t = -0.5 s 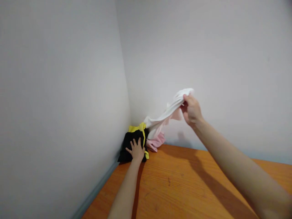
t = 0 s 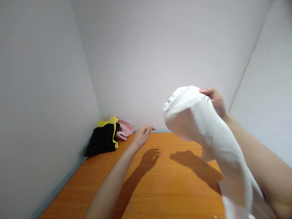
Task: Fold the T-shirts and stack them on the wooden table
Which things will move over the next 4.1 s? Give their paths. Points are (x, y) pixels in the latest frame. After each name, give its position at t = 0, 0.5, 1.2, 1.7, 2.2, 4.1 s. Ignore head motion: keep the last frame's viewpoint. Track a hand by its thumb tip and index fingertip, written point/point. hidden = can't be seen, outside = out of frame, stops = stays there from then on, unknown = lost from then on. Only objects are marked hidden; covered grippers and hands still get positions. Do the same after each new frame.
white T-shirt: (162, 137) (231, 216) outside (275, 200) (243, 193) (179, 194)
left hand: (150, 128)/(153, 130) (199, 151)/(194, 144) (206, 189)/(202, 187) (131, 131)/(129, 125) (143, 110)/(130, 108) outside

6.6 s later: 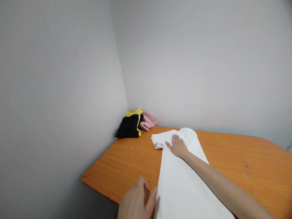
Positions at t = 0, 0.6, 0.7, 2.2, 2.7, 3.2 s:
white T-shirt: (185, 173) (181, 165) (181, 166) (195, 205) outside (194, 184)
left hand: (149, 175)/(147, 178) (157, 134)/(154, 134) (158, 132)/(156, 132) outside (164, 212)/(160, 214) (179, 168)/(177, 158)
right hand: (167, 144)/(174, 136) (165, 143)/(172, 136) (164, 142)/(172, 135) outside unknown

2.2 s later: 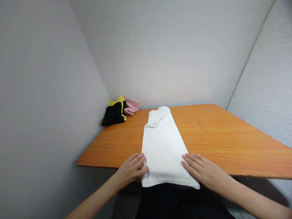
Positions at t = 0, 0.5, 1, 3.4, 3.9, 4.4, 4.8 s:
white T-shirt: (163, 149) (172, 154) (165, 140) (217, 129) stops
black T-shirt with round logo: (114, 114) (114, 114) (114, 114) (112, 111) (160, 164) (163, 173) (159, 177)
left hand: (140, 170)/(147, 169) (142, 157)/(142, 161) (156, 134)/(155, 128) (112, 116)/(114, 116) (144, 178)/(148, 169) (134, 145)/(133, 148) (141, 156)/(142, 157)

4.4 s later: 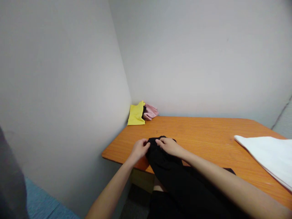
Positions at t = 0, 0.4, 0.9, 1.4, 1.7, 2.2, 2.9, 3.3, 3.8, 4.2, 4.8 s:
black T-shirt with round logo: (182, 179) (183, 182) (183, 153) (180, 183) (182, 150) (181, 145) (194, 150) (180, 148) (171, 150) (176, 148) (178, 144)
left hand: (152, 143)/(151, 147) (162, 154)/(162, 156) (129, 126)/(128, 124) (142, 136)/(140, 132) (160, 122)/(160, 119) (200, 150)/(195, 139) (259, 179)/(245, 179) (194, 158)/(187, 164) (152, 154)/(149, 163) (157, 126)/(154, 126) (170, 120)/(169, 123)
right hand: (156, 141)/(160, 147) (172, 148)/(172, 150) unknown

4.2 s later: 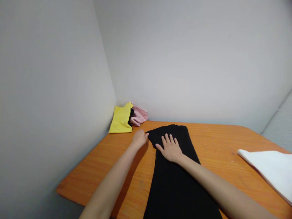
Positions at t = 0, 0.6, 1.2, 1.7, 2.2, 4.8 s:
black T-shirt with round logo: (178, 173) (177, 169) (180, 188) (183, 198) (184, 175) (243, 158)
left hand: (148, 134)/(144, 134) (165, 127)/(163, 130) (153, 177)/(169, 166) outside (162, 145)/(158, 154) (136, 123)/(139, 120)
right hand: (156, 146)/(162, 137) (151, 164)/(161, 150) outside outside (205, 150)/(210, 158) unknown

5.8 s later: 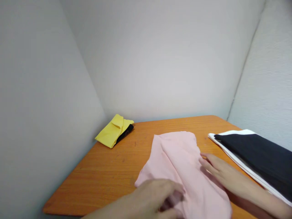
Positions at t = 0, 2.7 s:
pink T-shirt: (182, 170) (190, 179)
left hand: (179, 208)/(182, 189) (128, 132)/(124, 129)
right hand: (199, 164)/(198, 156) (203, 114)/(210, 111)

